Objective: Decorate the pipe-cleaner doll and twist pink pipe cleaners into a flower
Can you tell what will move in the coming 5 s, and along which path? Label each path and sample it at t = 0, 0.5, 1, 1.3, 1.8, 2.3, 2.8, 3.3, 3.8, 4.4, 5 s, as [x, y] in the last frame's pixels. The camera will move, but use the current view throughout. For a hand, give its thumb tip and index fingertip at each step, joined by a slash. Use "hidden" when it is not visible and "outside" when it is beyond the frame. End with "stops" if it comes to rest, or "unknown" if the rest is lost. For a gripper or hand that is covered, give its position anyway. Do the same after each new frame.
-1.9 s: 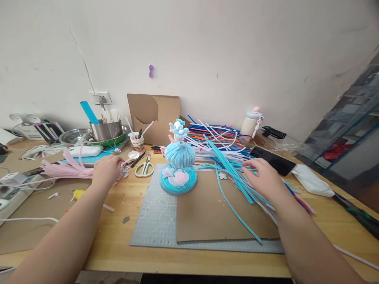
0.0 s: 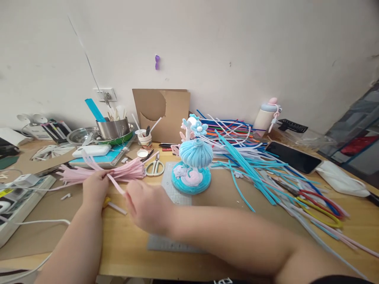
pink pipe cleaner: [115, 184] [269, 205] hidden hidden hidden hidden [238, 181] [238, 181] hidden hidden hidden
left hand: [111, 173]/[112, 171] [114, 163]/[115, 160] [210, 204]/[210, 201] [202, 192]/[206, 189] [204, 197]/[207, 195] [204, 194]/[206, 187] [210, 185]/[203, 169] [210, 185]/[203, 169] [210, 185]/[204, 170] [210, 185]/[205, 172] [205, 179]/[206, 171]
right hand: [126, 198]/[128, 199] [351, 140]/[338, 170] [222, 164]/[215, 160] [204, 166]/[202, 168] [202, 162]/[198, 160] [199, 163]/[194, 159] [217, 155]/[212, 156] [235, 174]/[231, 169] [227, 154]/[220, 156] [215, 158]/[210, 159] [215, 166]/[210, 169]

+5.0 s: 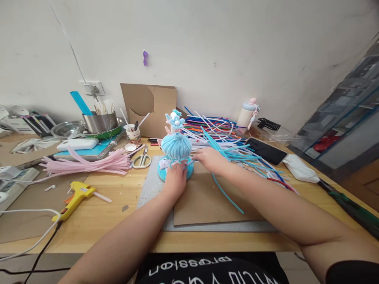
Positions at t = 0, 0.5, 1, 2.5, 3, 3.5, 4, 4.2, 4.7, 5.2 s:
pink pipe cleaner: hidden hidden hidden [145, 223] [137, 228] [137, 229] [142, 228] stops
light blue pipe cleaner: hidden [204, 168] [215, 169] [222, 174] stops
left hand: [187, 170]/[189, 164] [193, 178]/[193, 181] [195, 189]/[193, 200] [142, 223]/[145, 225] [120, 244]/[128, 238] [124, 244]/[133, 230] [129, 242]/[136, 228] stops
right hand: [196, 159]/[192, 162] [211, 165]/[205, 169] [251, 124]/[247, 122] [150, 227]/[149, 232] [145, 225]/[144, 229] [145, 226]/[144, 232] [152, 225]/[146, 232] [152, 227]/[145, 234] [151, 229]/[145, 232] [149, 230]/[146, 234]

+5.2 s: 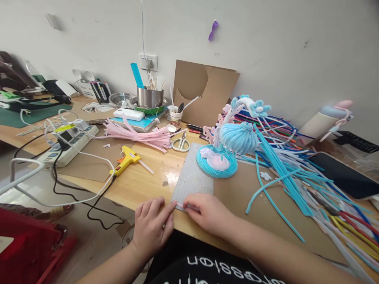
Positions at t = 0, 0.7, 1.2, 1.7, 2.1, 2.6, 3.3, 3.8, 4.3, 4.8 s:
pink pipe cleaner: [181, 207] [175, 204] [314, 265] [347, 236] [323, 239] [324, 243] [318, 236] [314, 239] [316, 244] [313, 260]
left hand: [170, 212]/[176, 203] [169, 213]/[175, 204] [215, 202]/[226, 198] [269, 181]/[267, 179] [265, 185]/[258, 186] [266, 185]/[256, 187] [269, 186]/[257, 188] [260, 177]/[258, 180] [265, 182]/[262, 188] [266, 191]/[253, 196]
right hand: [188, 208]/[184, 211] [185, 204]/[181, 208] [226, 200]/[227, 201] [273, 181]/[268, 184] [266, 188]/[260, 191] [268, 190]/[260, 196] [266, 192]/[267, 206] [261, 186]/[260, 198] [261, 189]/[257, 196] [263, 181]/[260, 188]

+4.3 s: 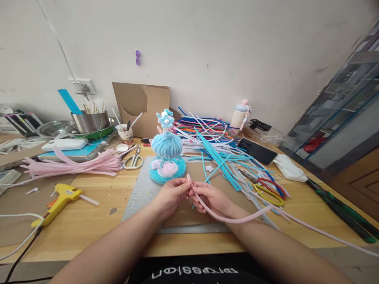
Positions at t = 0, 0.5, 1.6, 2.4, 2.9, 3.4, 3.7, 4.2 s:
pink pipe cleaner: [229, 220] [231, 235] [230, 236] [233, 235] [230, 241] [225, 241] [226, 242] [223, 237]
left hand: [192, 181]/[194, 188] [197, 189]/[193, 196] [195, 188]/[191, 192] [195, 184]/[194, 192] [197, 188]/[195, 193] [197, 187]/[192, 193] [196, 187]/[193, 192] [191, 183]/[191, 187]
right hand: [192, 189]/[192, 196] [194, 181]/[195, 187] [195, 180]/[196, 185] [196, 180]/[196, 185] [201, 174]/[197, 180] [203, 184]/[202, 187] [202, 181]/[202, 187] [206, 171]/[211, 183]

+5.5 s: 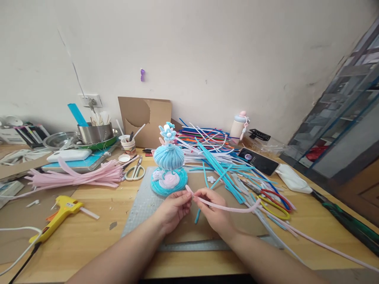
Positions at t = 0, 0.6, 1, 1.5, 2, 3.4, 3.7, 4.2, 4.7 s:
pink pipe cleaner: [226, 209] [235, 215] [216, 185] [201, 185] [199, 185] [216, 171] [213, 176] [205, 182] [202, 183]
left hand: [192, 193]/[192, 197] [194, 196]/[193, 200] [193, 194]/[193, 198] [197, 206]/[197, 212] [198, 207]/[197, 212] [196, 197]/[194, 203] [197, 200]/[195, 205] [196, 201]/[194, 205] [198, 202]/[194, 209]
right hand: [195, 199]/[194, 199] [196, 200]/[195, 205] [195, 195]/[197, 197] [196, 203]/[196, 201] [197, 201]/[195, 202] [196, 195]/[200, 193] [195, 196]/[200, 194] [196, 199]/[191, 194] [197, 196]/[193, 197]

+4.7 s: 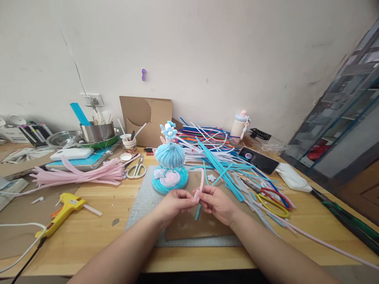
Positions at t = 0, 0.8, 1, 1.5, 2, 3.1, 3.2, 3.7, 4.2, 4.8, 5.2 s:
pink pipe cleaner: [202, 181] [211, 179] [210, 181] [210, 184] [210, 185] [200, 187] [196, 187] [194, 203] [194, 207] [194, 206] [194, 195]
left hand: [199, 199]/[195, 206] [196, 196]/[197, 193] [196, 195]/[197, 193] [193, 195]/[195, 196] [194, 197]/[195, 201] [198, 201]/[196, 203] [198, 199]/[195, 203] [199, 201]/[196, 205] [199, 205]/[195, 208] [197, 202]/[195, 205] [196, 196]/[194, 198]
right hand: [197, 193]/[193, 195] [200, 188]/[200, 190] [199, 190]/[199, 192] [199, 191]/[200, 192] [198, 191]/[200, 194] [197, 194]/[198, 193] [203, 188]/[204, 188] [201, 198]/[197, 200] [199, 201]/[197, 204] [199, 199]/[197, 203] [202, 198]/[195, 196]

